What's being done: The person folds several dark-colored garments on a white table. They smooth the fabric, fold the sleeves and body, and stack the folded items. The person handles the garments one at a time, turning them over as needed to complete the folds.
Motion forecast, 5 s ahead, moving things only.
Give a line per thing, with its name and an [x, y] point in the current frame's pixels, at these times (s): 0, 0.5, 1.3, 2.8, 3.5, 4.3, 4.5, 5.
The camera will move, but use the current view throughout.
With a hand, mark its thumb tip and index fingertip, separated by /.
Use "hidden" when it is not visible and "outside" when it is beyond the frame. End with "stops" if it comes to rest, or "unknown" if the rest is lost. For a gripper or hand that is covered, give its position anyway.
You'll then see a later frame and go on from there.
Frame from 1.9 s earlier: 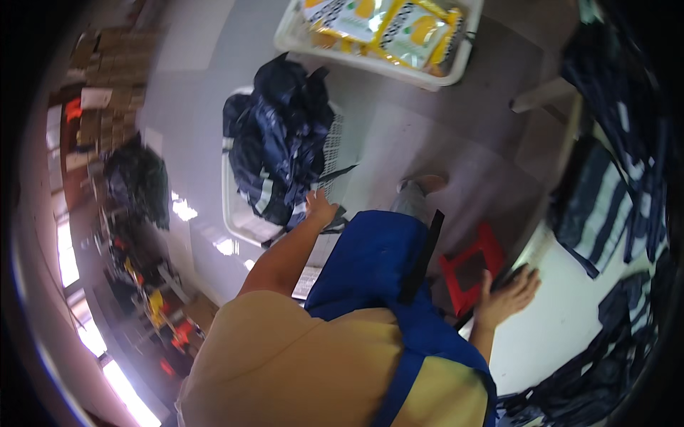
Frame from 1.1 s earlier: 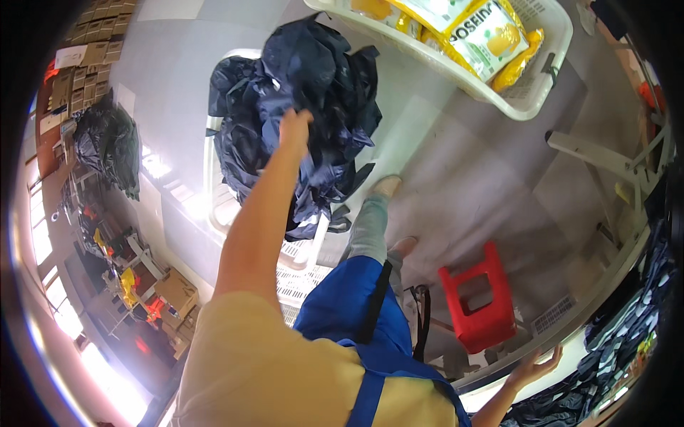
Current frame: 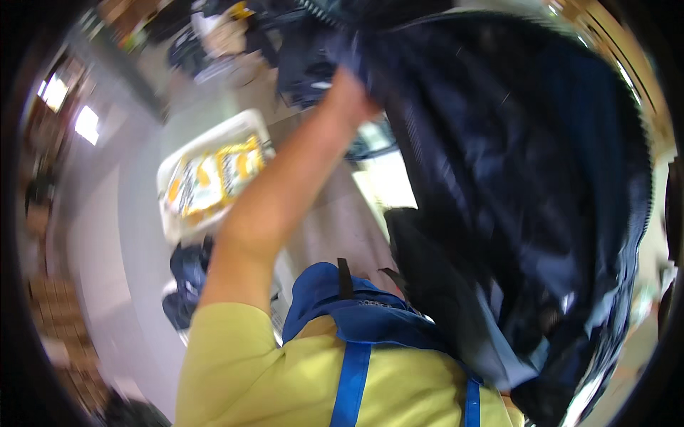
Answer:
navy hooded rain jacket: [513, 181] [503, 171] [493, 181] [492, 190] [480, 208] [487, 216] [485, 214] [476, 215]
left hand: [369, 33]/[403, 46] [481, 140]/[468, 118] [397, 210]/[400, 225] unknown
right hand: [551, 300]/[542, 283] [493, 249]/[488, 256] [472, 236]/[482, 225] [446, 261]/[465, 247] [458, 317]/[458, 313] [407, 276]/[425, 274] [408, 271]/[422, 271] [394, 279]/[400, 276]

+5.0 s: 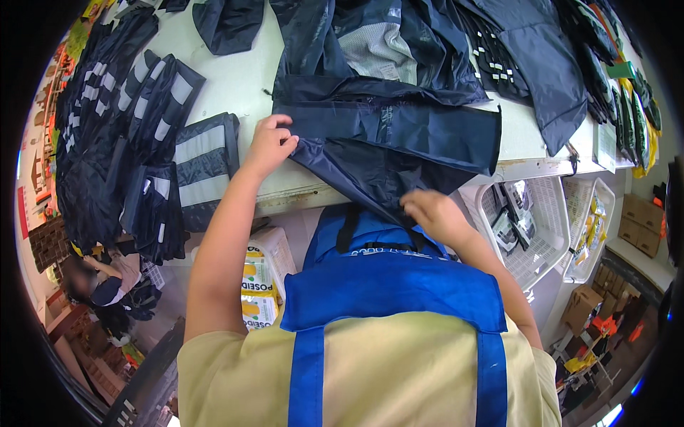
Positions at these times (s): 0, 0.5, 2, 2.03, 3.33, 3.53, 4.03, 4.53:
thread snips with black strap: [572, 151] [572, 151] [572, 151] [572, 151] [573, 162] [579, 158] [428, 141] [443, 153]
left hand: [293, 139]/[287, 132] [396, 181]/[389, 136] unknown
right hand: [407, 215]/[407, 203] [393, 194]/[397, 158] [427, 94]/[421, 98] [435, 93]/[429, 97] [567, 159]/[572, 160] [569, 163]/[571, 155] [421, 157]/[423, 150] [439, 168]/[442, 159]

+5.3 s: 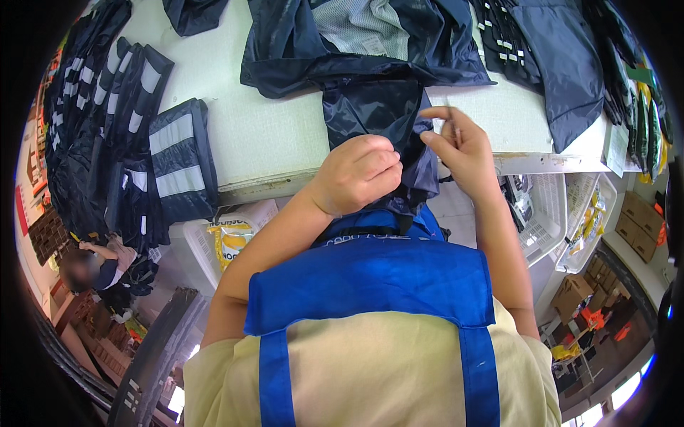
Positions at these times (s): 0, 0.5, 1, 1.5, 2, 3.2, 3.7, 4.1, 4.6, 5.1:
thread snips with black strap: [451, 126] [450, 105] [570, 103] [587, 100] [581, 66] [476, 85] [547, 84] [546, 100] stops
left hand: [391, 176]/[399, 168] [389, 175]/[394, 171] [380, 167]/[392, 155] [454, 105]/[451, 118] [443, 85]/[446, 71] [413, 57]/[420, 63] [233, 315]/[230, 316] [298, 204]/[293, 183] [369, 145]/[372, 131] [373, 147]/[393, 120]
right hand: [426, 132]/[425, 120] [437, 106]/[435, 108] [563, 92]/[557, 83] [571, 96]/[565, 81] [561, 63]/[548, 51] [474, 96]/[481, 84] [540, 86]/[554, 86] [486, 139]/[491, 131] [389, 157]/[396, 114] [420, 163]/[412, 142]

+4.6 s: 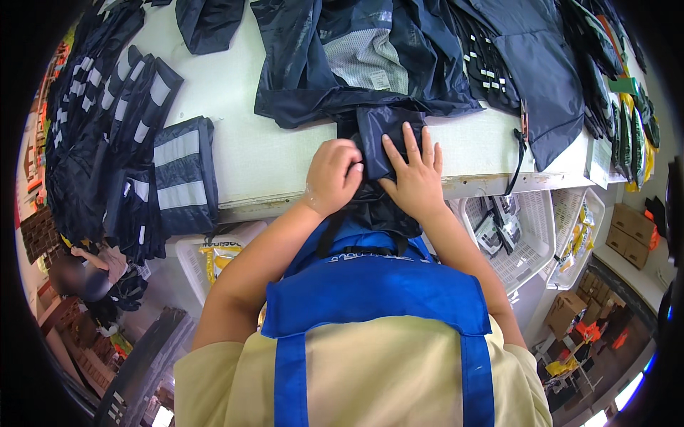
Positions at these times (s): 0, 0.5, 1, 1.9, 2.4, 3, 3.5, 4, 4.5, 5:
navy hooded rain jacket: [366, 59] [366, 61] [363, 40] [361, 38] [361, 36] [362, 32] [359, 31] [358, 40] [354, 47] [353, 49]
left hand: [363, 169]/[367, 155] [367, 172]/[385, 146] [376, 183]/[380, 167] [382, 167]/[381, 156] [378, 131]/[370, 125] [364, 115]/[367, 103] [348, 116]/[350, 99] [377, 122]/[374, 113] [411, 140]/[412, 130] [419, 148]/[411, 142]
right hand: [382, 180]/[388, 141] [410, 186]/[402, 167] [395, 168]/[402, 145] [432, 110]/[431, 104] [397, 142]/[396, 127] [404, 118]/[410, 102] [409, 121]/[412, 98] [397, 123]/[405, 119] [434, 150]/[430, 125] [434, 144]/[432, 127]

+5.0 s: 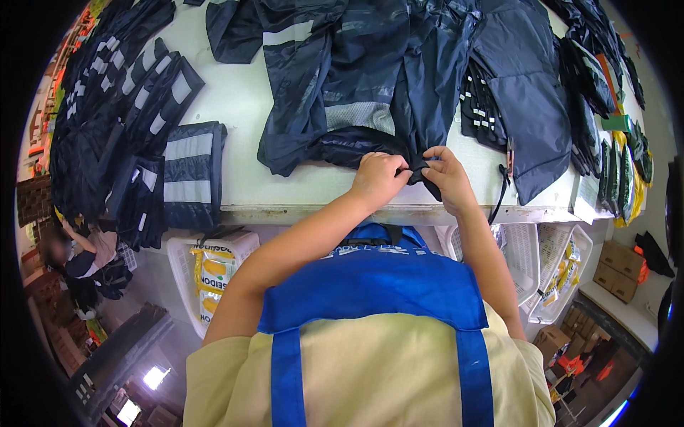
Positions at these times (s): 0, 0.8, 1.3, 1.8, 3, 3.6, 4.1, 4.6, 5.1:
navy hooded rain jacket: [361, 80] [342, 84] [351, 92] [364, 107] [328, 95] [343, 104] [373, 112] [364, 106] [364, 105]
thread snips with black strap: [510, 159] [510, 159] [510, 159] [510, 159] [510, 159] [510, 159] [513, 161] [396, 187] [393, 196]
left hand: [409, 176]/[403, 170] [365, 169]/[357, 171] [373, 199]/[383, 167] [380, 209]/[392, 209] [271, 199]/[259, 151] [309, 206]/[286, 139] [342, 209]/[304, 129] [353, 200]/[315, 124] [353, 207]/[316, 128]
right hand: [422, 174]/[422, 158] [408, 183]/[412, 182] [414, 205]/[409, 197] [445, 180]/[430, 182] [327, 190]/[323, 178] [354, 238]/[345, 217] [510, 165]/[515, 161] [400, 200]/[399, 181] [394, 208]/[398, 189]

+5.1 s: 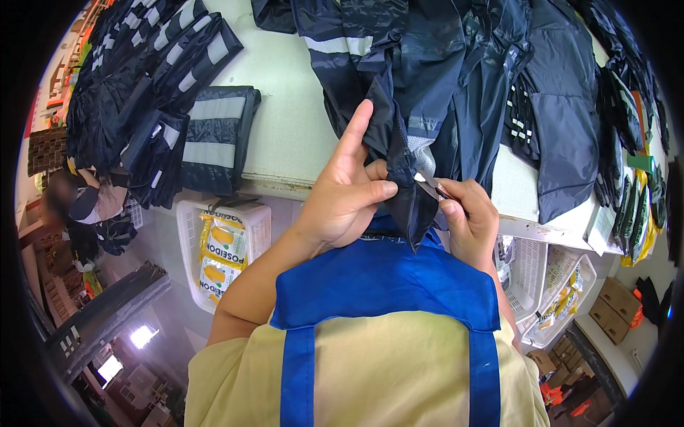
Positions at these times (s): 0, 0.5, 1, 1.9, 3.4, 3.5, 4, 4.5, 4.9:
navy hooded rain jacket: [422, 91] [424, 93] [423, 93] [423, 95] [436, 81] [437, 80] [395, 58] [380, 75] [380, 81]
thread snips with black strap: [434, 189] [432, 185] [436, 190] [457, 173] [507, 174] [513, 173] [382, 84] [407, 131] [456, 143]
left hand: [395, 192]/[367, 105] [397, 192]/[371, 109] [393, 192]/[370, 109] [393, 192]/[372, 105] [347, 83]/[316, 78] [345, 77]/[315, 72] [401, 131]/[401, 100] [317, 88]/[340, 64] [346, 140]/[363, 114]
right hand: [434, 201]/[440, 183] [433, 194]/[432, 182] [437, 202]/[438, 179] [451, 190]/[454, 164] [506, 168]/[509, 166] [510, 170]/[514, 168] [356, 108]/[382, 69] [401, 144]/[388, 109] [430, 160]/[440, 107]

